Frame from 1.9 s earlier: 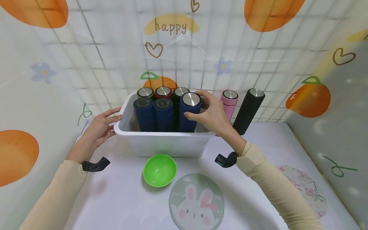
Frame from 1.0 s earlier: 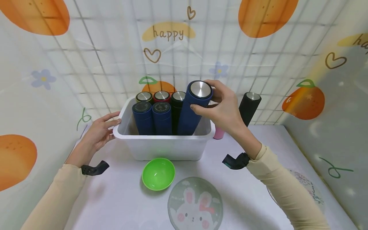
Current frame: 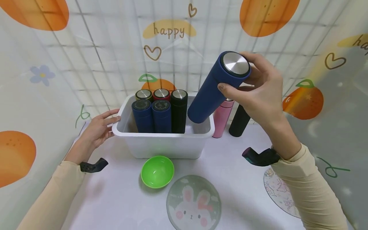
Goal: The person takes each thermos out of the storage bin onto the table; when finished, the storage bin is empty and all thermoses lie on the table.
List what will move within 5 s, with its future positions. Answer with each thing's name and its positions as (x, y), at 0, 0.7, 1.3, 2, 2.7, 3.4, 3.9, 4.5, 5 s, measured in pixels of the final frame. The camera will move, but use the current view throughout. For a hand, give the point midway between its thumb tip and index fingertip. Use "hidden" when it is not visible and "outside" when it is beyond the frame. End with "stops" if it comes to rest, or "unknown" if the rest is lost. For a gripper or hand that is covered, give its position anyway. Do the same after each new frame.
blue thermos with silver cap: (217, 88) (238, 90) (252, 94) (265, 105) (280, 113) (287, 113) (286, 113) (284, 114) (280, 114)
right hand: (225, 72) (248, 73) (264, 79) (278, 90) (292, 98) (298, 97) (296, 98) (292, 98) (288, 98)

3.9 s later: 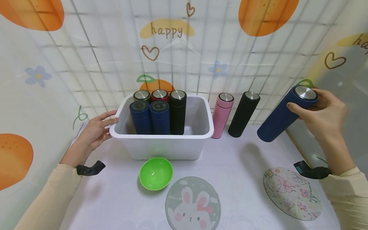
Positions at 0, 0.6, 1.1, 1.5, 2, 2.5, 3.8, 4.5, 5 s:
blue thermos with silver cap: (286, 114) (284, 114) (280, 114) (276, 114) (271, 115) (268, 114) stops
right hand: (295, 98) (292, 98) (288, 98) (283, 98) (279, 99) (277, 99) (274, 99) (280, 97) (283, 92)

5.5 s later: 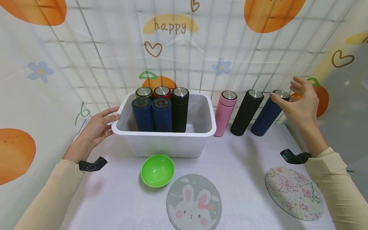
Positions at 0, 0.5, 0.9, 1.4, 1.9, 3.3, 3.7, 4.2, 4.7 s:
right hand: (281, 85) (264, 84) (243, 86) (216, 92) (201, 92) (183, 93) (180, 94) stops

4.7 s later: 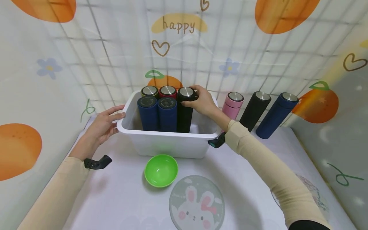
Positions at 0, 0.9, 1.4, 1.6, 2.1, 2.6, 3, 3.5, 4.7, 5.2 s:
black thermos with silver cap: (185, 111) (186, 112) (188, 113) (191, 112) (195, 107) (200, 100) (212, 96) (229, 91) (267, 96) (284, 100)
right hand: (184, 95) (184, 97) (187, 97) (189, 96) (195, 90) (205, 82) (219, 79) (239, 73) (286, 78) (301, 84)

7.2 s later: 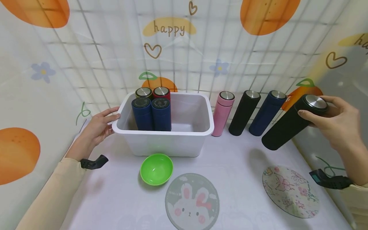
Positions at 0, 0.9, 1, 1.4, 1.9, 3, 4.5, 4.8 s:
black thermos with silver cap: (293, 122) (296, 120) (295, 119) (292, 113) (291, 113) (286, 112) (283, 114) (283, 114)
right hand: (305, 106) (309, 105) (309, 103) (305, 98) (306, 98) (297, 97) (311, 86) (314, 76)

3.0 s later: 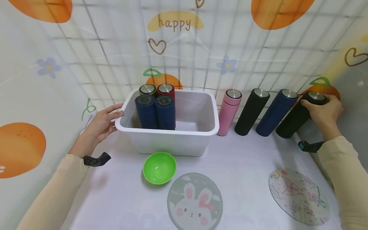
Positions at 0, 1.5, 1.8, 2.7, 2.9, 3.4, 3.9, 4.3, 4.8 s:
right hand: (310, 97) (327, 85) (331, 75) (292, 62) (280, 59) (248, 65) (229, 70) (217, 73) (202, 81)

